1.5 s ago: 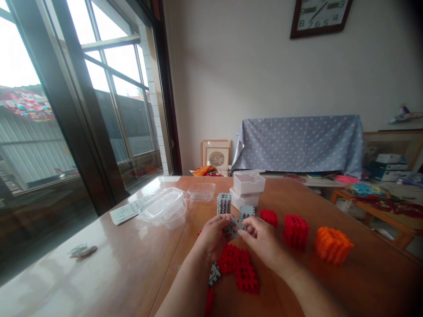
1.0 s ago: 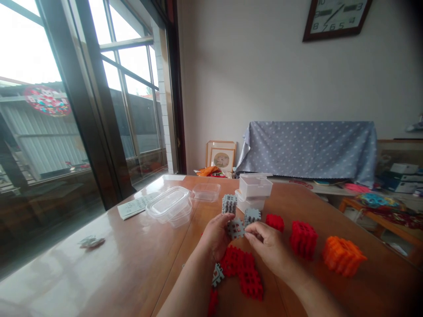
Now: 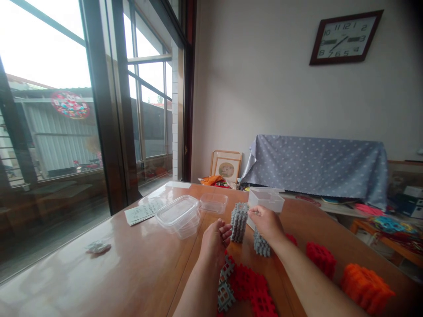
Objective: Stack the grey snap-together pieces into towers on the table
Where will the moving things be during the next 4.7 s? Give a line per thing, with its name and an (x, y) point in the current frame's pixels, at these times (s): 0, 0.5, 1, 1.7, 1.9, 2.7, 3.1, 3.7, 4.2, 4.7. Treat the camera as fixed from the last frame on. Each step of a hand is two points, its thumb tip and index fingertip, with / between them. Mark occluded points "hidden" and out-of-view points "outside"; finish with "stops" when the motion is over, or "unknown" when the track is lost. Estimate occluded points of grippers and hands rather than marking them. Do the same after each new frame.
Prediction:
grey snap-together piece: (227, 267) (227, 267) (227, 267) (227, 267) (227, 267) (227, 267) (227, 267) (230, 267) (244, 258) (259, 244)
left hand: (221, 220)/(224, 224) (223, 217)/(226, 223) (218, 211)/(229, 210) (221, 211)/(235, 209) (222, 211)/(234, 209) (245, 233)/(244, 239) (231, 242)/(231, 244) (226, 263)/(227, 253) (245, 250)/(241, 243) (263, 253)/(257, 238)
right hand: (250, 213)/(249, 213) (251, 214)/(250, 214) (248, 214)/(250, 224) (247, 213)/(248, 222) (247, 213)/(248, 223) (275, 256)/(276, 267) (267, 303)/(261, 282) outside/(250, 279) (260, 267)/(256, 258) (272, 247)/(272, 257)

